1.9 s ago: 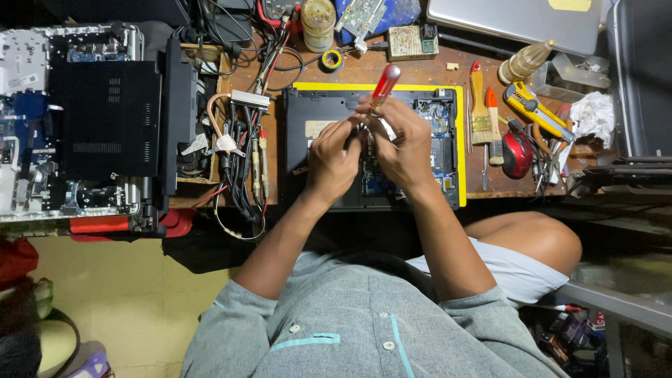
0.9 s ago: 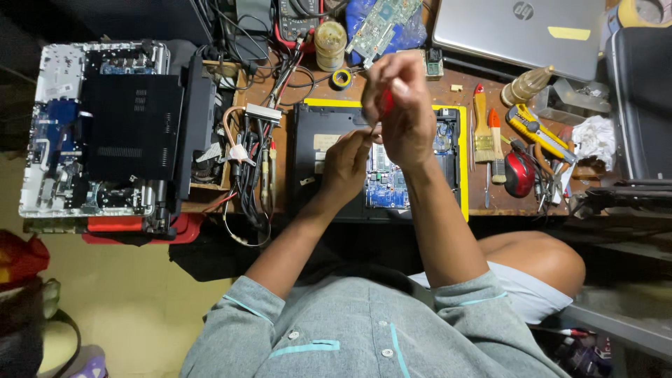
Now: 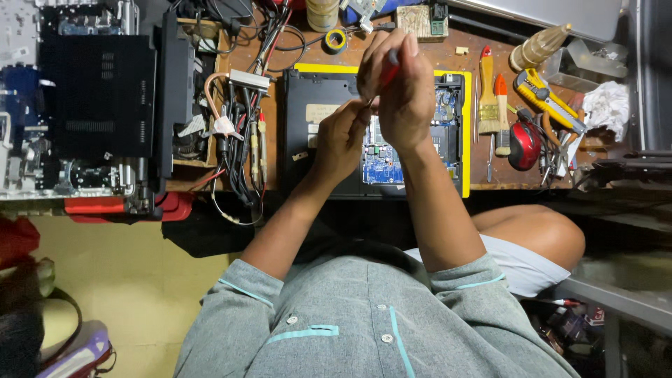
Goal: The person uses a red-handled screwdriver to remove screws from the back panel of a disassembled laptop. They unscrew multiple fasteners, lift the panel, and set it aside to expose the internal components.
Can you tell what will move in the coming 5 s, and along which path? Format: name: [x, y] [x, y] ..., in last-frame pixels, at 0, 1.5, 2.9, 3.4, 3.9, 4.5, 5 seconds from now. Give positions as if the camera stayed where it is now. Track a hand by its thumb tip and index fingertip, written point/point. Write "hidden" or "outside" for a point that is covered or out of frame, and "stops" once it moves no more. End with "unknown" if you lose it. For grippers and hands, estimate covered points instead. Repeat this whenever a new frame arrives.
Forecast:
red-handled screwdriver: [383, 82] [362, 99] [385, 73] [379, 82] [384, 86] [381, 94] [451, 80]
left hand: [369, 111]/[379, 108] [365, 114]/[367, 119] [361, 112]/[369, 106] [363, 113]/[368, 105] [351, 111]/[358, 110] [360, 135]/[349, 122] [350, 126]/[348, 126]
right hand: [406, 52]/[379, 71] [364, 99]/[357, 103] [381, 93]/[366, 86] [370, 94]/[359, 90] [365, 99]/[354, 98] [360, 107]/[357, 101] [416, 92]/[413, 80]

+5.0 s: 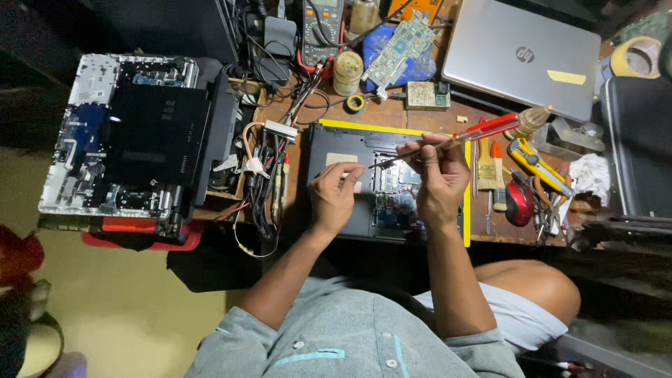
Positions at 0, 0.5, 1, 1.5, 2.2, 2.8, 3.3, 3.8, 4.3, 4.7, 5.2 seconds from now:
red-handled screwdriver: [454, 141] [400, 128] [460, 156] [463, 155] [395, 123] [392, 122] [394, 118] [398, 119] [389, 112] [392, 113] [389, 121]
left hand: [366, 171]/[364, 172] [338, 160]/[348, 155] [307, 178]/[313, 159] [310, 177]/[313, 159] [381, 147]/[389, 128] [382, 147]/[382, 156] [377, 148]/[381, 156] [392, 144]/[385, 155] [386, 141]/[390, 145] [371, 126]/[379, 137] [365, 123]/[376, 125]
right hand: [424, 148]/[422, 138] [373, 137]/[374, 133] [447, 152]/[447, 151] [442, 151]/[445, 153] [383, 129]/[389, 133] [404, 103]/[393, 130] [401, 98]/[391, 125] [430, 98]/[389, 99] [402, 114]/[389, 98] [385, 121]/[376, 121] [377, 130]/[376, 127]

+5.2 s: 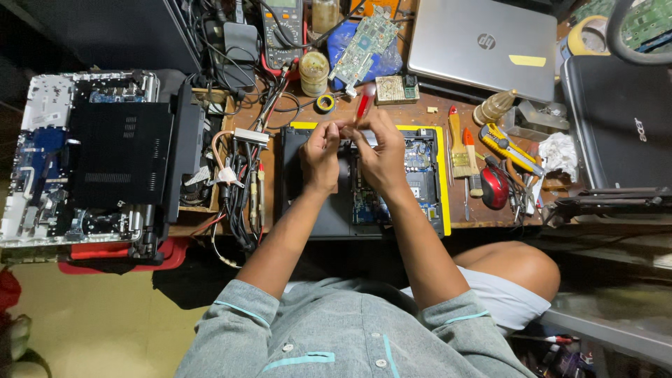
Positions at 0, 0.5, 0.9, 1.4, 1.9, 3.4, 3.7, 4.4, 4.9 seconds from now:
red-handled screwdriver: [358, 118] [363, 113] [394, 117] [484, 150] [516, 204] [485, 231] [500, 229] [494, 235] [489, 234]
left hand: [335, 122]/[347, 123] [334, 123]/[346, 124] [337, 127]/[346, 125] [393, 169]/[395, 173] [437, 205]/[439, 207] [464, 235]/[464, 229] [462, 235]/[458, 233] [455, 239]/[461, 241] [459, 234]/[455, 244]
right hand: [346, 128]/[345, 125] [356, 128]/[348, 123] [375, 126]/[366, 122] [466, 151]/[465, 145] [490, 202]/[487, 201] [469, 223]/[470, 222] [533, 233]/[506, 219] [543, 229]/[502, 224] [542, 228]/[485, 228]

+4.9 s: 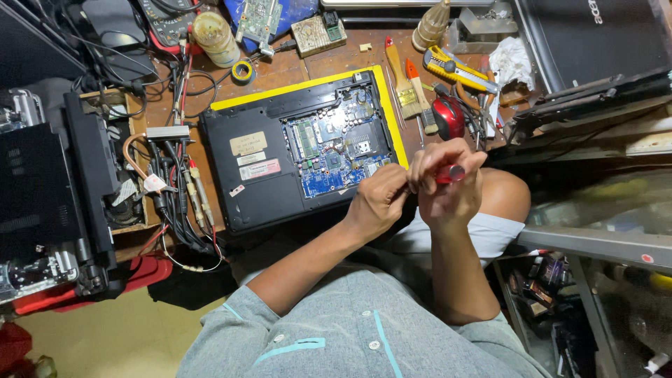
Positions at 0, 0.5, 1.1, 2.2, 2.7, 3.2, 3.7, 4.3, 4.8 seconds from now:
red-handled screwdriver: [439, 176] [431, 175] [418, 162] [441, 166] [499, 168] [450, 156] [398, 178] [386, 187] [378, 207]
left hand: [414, 181]/[411, 193] [419, 184]/[415, 196] [413, 174]/[412, 180] [402, 186]/[395, 180] [398, 182]/[392, 180] [373, 172]/[379, 171] [347, 184]/[354, 178] [373, 195]/[372, 197] [362, 214]/[369, 165]
right hand: [486, 159]/[430, 174] [494, 177]/[439, 158] [401, 165]/[414, 166] [410, 176]/[414, 165] [456, 166]/[454, 165] [413, 163]/[413, 162] [374, 185]/[373, 187] [362, 205]/[357, 176] [387, 218]/[366, 206]

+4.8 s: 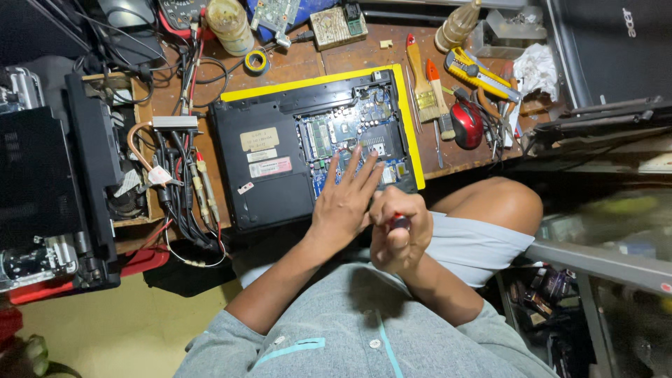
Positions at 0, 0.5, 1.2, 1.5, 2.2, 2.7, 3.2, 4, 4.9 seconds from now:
red-handled screwdriver: [395, 219] [433, 190] [419, 191] [413, 190] [408, 196] [406, 196] [407, 199] [399, 190] [428, 155]
left hand: [369, 217]/[381, 167] [374, 204]/[382, 163] [386, 207]/[383, 164] [389, 199]/[391, 205] [384, 197]/[390, 210] [384, 201]/[383, 209] [386, 201]/[383, 213] [373, 198]/[367, 189] [353, 186]/[357, 181]
right hand: [405, 233]/[381, 215] [451, 191]/[421, 198] [447, 176]/[407, 190] [451, 189]/[420, 184] [447, 172]/[392, 196] [445, 191]/[405, 191] [452, 190]/[395, 204] [372, 195]/[377, 188] [386, 166]/[389, 165]

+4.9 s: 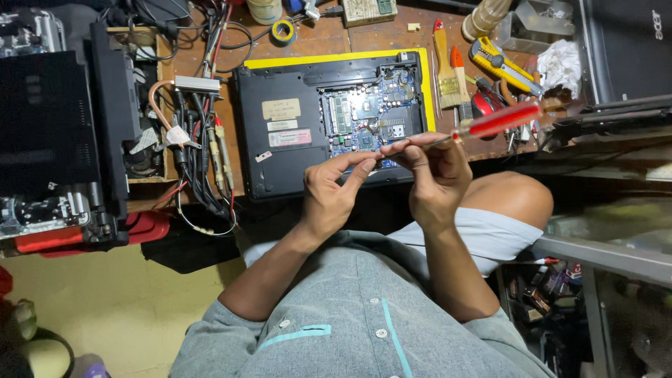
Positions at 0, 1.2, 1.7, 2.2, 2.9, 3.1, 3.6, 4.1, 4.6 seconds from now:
red-handled screwdriver: [456, 135] [345, 200] [369, 192] [357, 200] [371, 194] [366, 187] [360, 196] [362, 199] [367, 192]
left hand: [376, 162]/[380, 158] [341, 200]/[350, 181] [349, 193]/[332, 139] [327, 173]/[333, 134] [352, 191]/[364, 192] [350, 187]/[353, 202] [346, 189]/[340, 209] [351, 182]/[349, 188] [355, 189]/[359, 201]
right hand: [411, 144]/[415, 144] [328, 194]/[331, 194] [377, 203]/[358, 205] [366, 200]/[357, 219] [392, 165]/[356, 199] [380, 191]/[356, 195] [388, 197]/[352, 189] [396, 191]/[348, 201] [409, 185]/[345, 198]

